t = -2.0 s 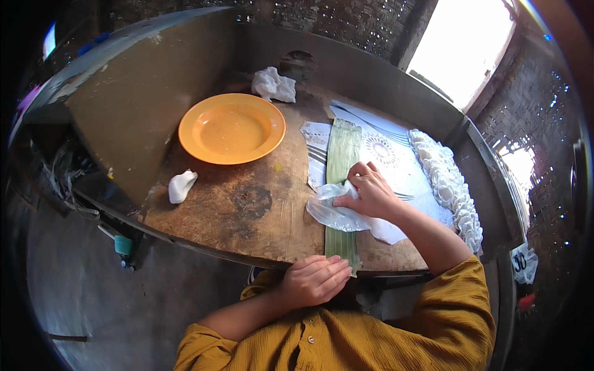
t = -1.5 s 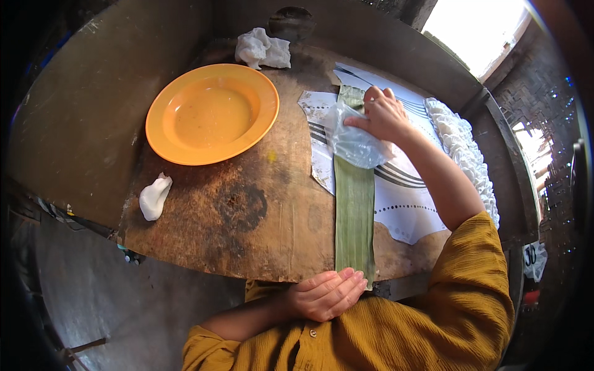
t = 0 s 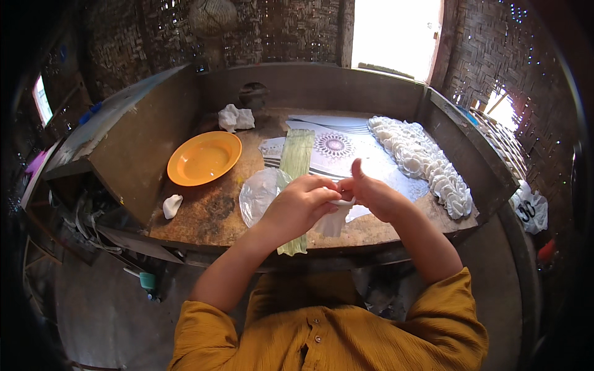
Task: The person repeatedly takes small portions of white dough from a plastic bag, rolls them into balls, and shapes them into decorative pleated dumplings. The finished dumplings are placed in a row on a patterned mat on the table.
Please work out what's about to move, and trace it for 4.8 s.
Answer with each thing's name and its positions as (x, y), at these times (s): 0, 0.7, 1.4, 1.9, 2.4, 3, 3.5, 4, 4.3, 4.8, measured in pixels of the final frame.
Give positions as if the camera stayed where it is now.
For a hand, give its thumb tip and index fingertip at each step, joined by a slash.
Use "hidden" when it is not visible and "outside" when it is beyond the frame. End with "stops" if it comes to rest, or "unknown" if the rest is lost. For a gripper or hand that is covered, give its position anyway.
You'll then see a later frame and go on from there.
pleated white dough piece: (336, 213) (312, 192) (319, 199) (329, 175) (313, 216) (303, 206) (254, 191) (242, 170) (266, 174) (275, 196)
pleated white dough piece: hidden hidden hidden (276, 199) (259, 186) stops
left hand: (336, 212)/(341, 191) (301, 198)/(291, 192) (310, 212)/(298, 199) (289, 195)/(280, 181) (289, 174)/(320, 202) (270, 170)/(310, 191) (213, 161)/(256, 173) (194, 165)/(224, 151) (214, 172)/(247, 158) (219, 173)/(263, 184)
right hand: (356, 160)/(328, 193) (315, 248)/(297, 196) (336, 236)/(314, 192) (392, 194)/(346, 155) (309, 188)/(308, 168) (310, 192)/(301, 163) (305, 173)/(301, 160) (277, 177)/(272, 174) (296, 165)/(289, 166) (289, 187)/(286, 172)

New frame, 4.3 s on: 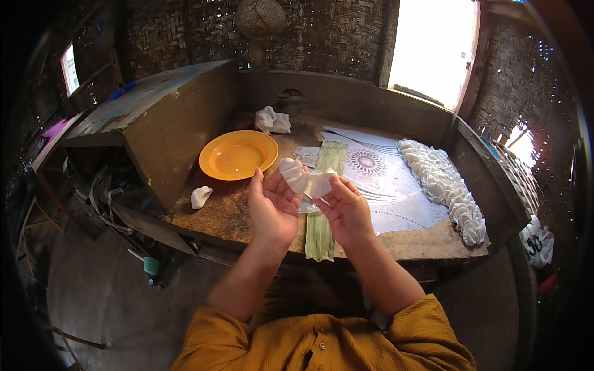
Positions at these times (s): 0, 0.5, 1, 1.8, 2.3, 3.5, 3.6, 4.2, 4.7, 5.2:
pleated white dough piece: (306, 180) (315, 201) (326, 227) (330, 231) (326, 235) (335, 214) (334, 214) (368, 178) (372, 183) (372, 183)
left hand: (255, 170)/(289, 161) (262, 171)/(303, 189) (283, 180)/(321, 208) (316, 224)/(327, 215) (308, 203)/(326, 217) (322, 205)/(327, 201) (322, 204)/(328, 201) (271, 186)/(281, 179) (179, 199)/(182, 189) (301, 181)/(290, 170)
right hand: (336, 175)/(328, 175) (332, 195)/(328, 180) (339, 239)/(324, 204) (339, 236)/(334, 219) (334, 236)/(335, 224) (346, 197)/(337, 178) (346, 197)/(338, 179) (367, 165)/(371, 153) (379, 178)/(381, 167) (318, 190)/(323, 180)

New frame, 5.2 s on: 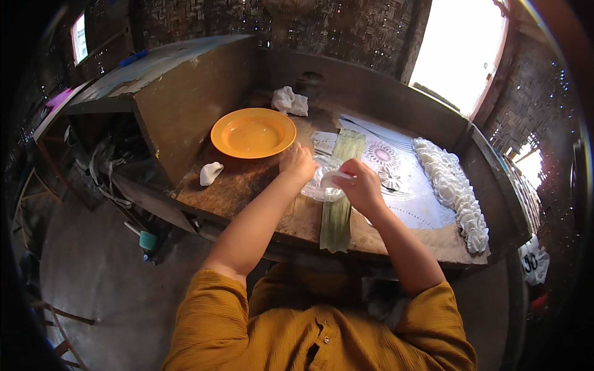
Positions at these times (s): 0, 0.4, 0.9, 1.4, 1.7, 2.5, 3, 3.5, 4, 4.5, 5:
translucent round plastic sheet: (321, 180) (335, 164) (332, 166) (346, 185) (328, 202) (329, 183) (339, 152) (339, 146) (386, 188) (340, 194) (337, 191)
pleated white dough piece: (333, 179) (384, 187) (355, 185) hidden hidden hidden hidden (351, 147) (414, 188) (427, 198) (403, 201)
left hand: (315, 167)/(304, 154) (329, 146)/(319, 142) (303, 145)/(291, 144) (349, 254)/(348, 246) (345, 257)/(346, 249) (345, 264)/(348, 255) (346, 265)/(347, 256) (349, 241)/(338, 212) (329, 171)/(298, 140) (318, 186)/(298, 139) (366, 203)/(358, 159)
right hand: (335, 178)/(340, 168) (386, 180)/(379, 177) (351, 187)/(347, 170) (368, 189)/(364, 183) (349, 201)/(353, 196) (340, 199)/(362, 170) (349, 152)/(366, 139) (355, 129)/(364, 137) (415, 164)/(402, 175) (423, 170)/(408, 179) (365, 197)/(377, 164)

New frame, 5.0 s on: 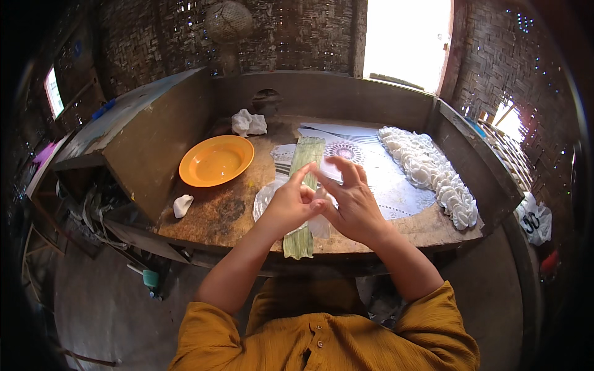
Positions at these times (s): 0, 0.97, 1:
left hand: (324, 206)/(311, 164) (313, 215)/(308, 208) (313, 215)/(308, 209)
right hand: (317, 200)/(323, 165) (325, 250)/(323, 197) (325, 250)/(324, 197)

